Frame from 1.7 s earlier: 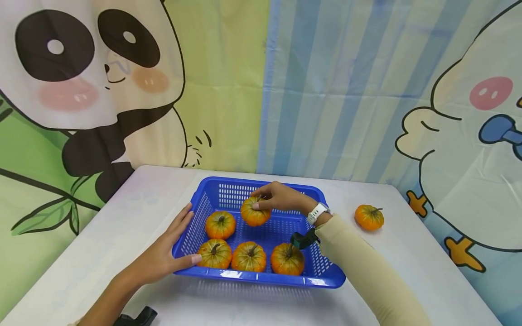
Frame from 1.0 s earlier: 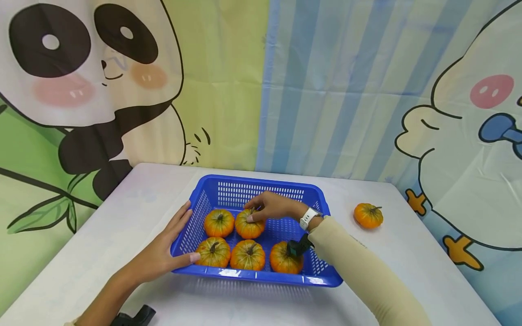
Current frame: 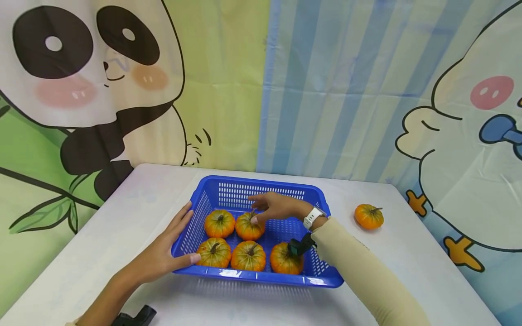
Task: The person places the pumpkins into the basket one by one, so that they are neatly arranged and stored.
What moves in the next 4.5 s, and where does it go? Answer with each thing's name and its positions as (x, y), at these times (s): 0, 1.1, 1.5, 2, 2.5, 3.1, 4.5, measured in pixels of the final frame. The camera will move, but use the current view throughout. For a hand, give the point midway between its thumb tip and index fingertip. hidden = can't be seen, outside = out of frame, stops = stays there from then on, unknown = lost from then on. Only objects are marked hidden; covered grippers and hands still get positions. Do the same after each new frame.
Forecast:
right hand: (247, 211) (269, 197) (284, 197) (306, 189) (334, 188) (372, 184) (375, 206)

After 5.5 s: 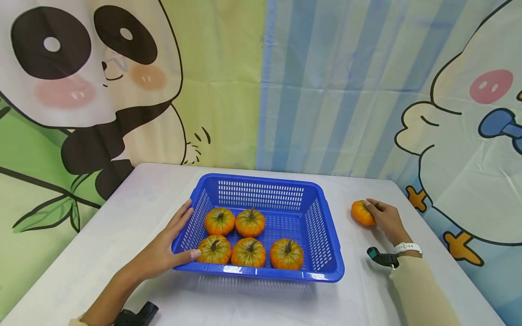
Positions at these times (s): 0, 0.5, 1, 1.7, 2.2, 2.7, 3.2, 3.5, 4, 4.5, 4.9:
small orange pumpkin: (364, 213) (363, 213) (357, 203) (348, 189) (337, 183) (322, 184) (306, 192) (297, 193) (285, 200) (280, 209) (282, 215)
right hand: (367, 201) (366, 201) (360, 192) (348, 176) (337, 170) (319, 172) (300, 181) (290, 183) (280, 191) (275, 201) (275, 207)

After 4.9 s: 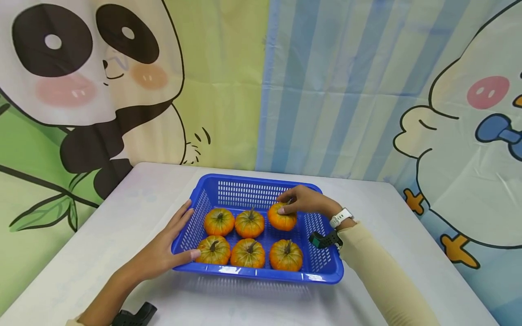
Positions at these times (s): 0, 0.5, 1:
small orange pumpkin: (282, 216) (283, 224) (282, 229)
right hand: (275, 208) (274, 215) (274, 220)

